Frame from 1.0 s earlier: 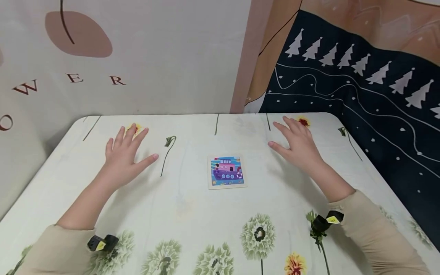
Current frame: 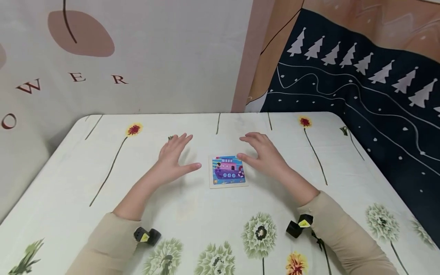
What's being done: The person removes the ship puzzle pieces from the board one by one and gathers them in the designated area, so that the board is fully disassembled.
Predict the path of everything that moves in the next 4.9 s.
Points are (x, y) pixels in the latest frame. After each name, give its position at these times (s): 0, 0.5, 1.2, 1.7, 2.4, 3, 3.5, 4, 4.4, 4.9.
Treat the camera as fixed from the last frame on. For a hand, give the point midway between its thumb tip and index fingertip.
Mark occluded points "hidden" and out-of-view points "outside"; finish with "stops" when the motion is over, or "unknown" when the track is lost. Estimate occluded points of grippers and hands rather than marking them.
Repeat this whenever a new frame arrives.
striped puzzle piece with small figure: (217, 163) (217, 163) (217, 163) (217, 163) (217, 163) (217, 162) (217, 162) (220, 159) (231, 155) (243, 153)
left hand: (189, 150) (202, 158) (205, 169) unknown
right hand: (233, 147) (219, 155) (212, 161) (211, 162) (210, 162) (211, 161) (211, 159) (215, 155) (225, 152) (239, 149)

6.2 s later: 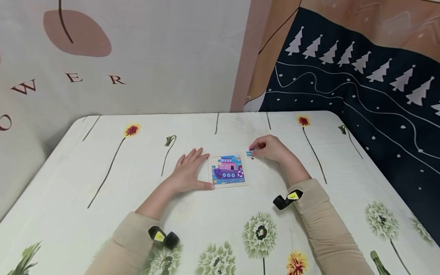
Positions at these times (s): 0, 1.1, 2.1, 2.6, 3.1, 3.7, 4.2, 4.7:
puzzle piece with ship cabin windows: (226, 160) (226, 160) (225, 160) (226, 161) (226, 160) (226, 159) (234, 152) (250, 145)
right hand: (244, 152) (223, 156) (215, 162) (215, 162) (215, 160) (216, 159) (226, 150) (245, 142)

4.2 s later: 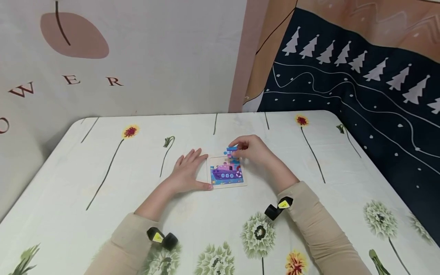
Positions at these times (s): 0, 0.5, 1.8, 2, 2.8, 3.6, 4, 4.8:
puzzle piece with ship cabin windows: (232, 152) (248, 145) (261, 150) stops
right hand: (224, 150) (243, 142) (256, 148) (255, 149) (254, 146) (228, 161) stops

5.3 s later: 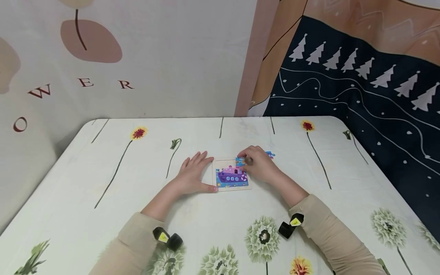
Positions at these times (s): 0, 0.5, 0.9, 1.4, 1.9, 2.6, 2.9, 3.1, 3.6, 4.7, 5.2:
blue sky puzzle piece: (240, 162) (241, 161) (252, 154) (273, 146) (281, 149) (282, 153) stops
right hand: (233, 163) (234, 159) (246, 151) (267, 143) (276, 146) (275, 150) (275, 151) (275, 151) (274, 141) (236, 154) (223, 169)

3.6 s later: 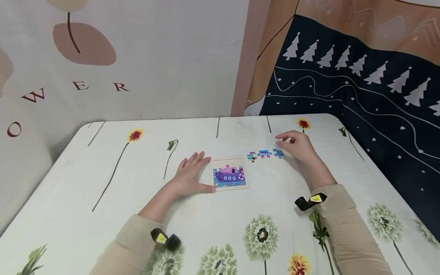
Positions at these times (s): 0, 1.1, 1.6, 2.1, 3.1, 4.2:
right hand: (271, 139) (232, 154) (220, 169) (216, 173) (216, 174) (218, 170)

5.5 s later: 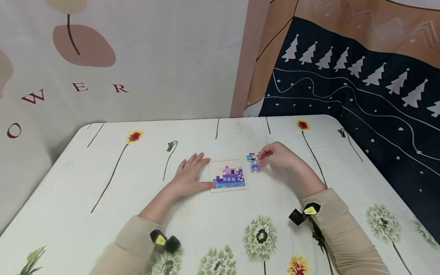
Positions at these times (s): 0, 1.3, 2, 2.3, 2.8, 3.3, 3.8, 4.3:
right hand: (253, 162) (252, 167) (229, 169) (223, 173) (221, 174) (221, 174) (221, 173) (220, 170)

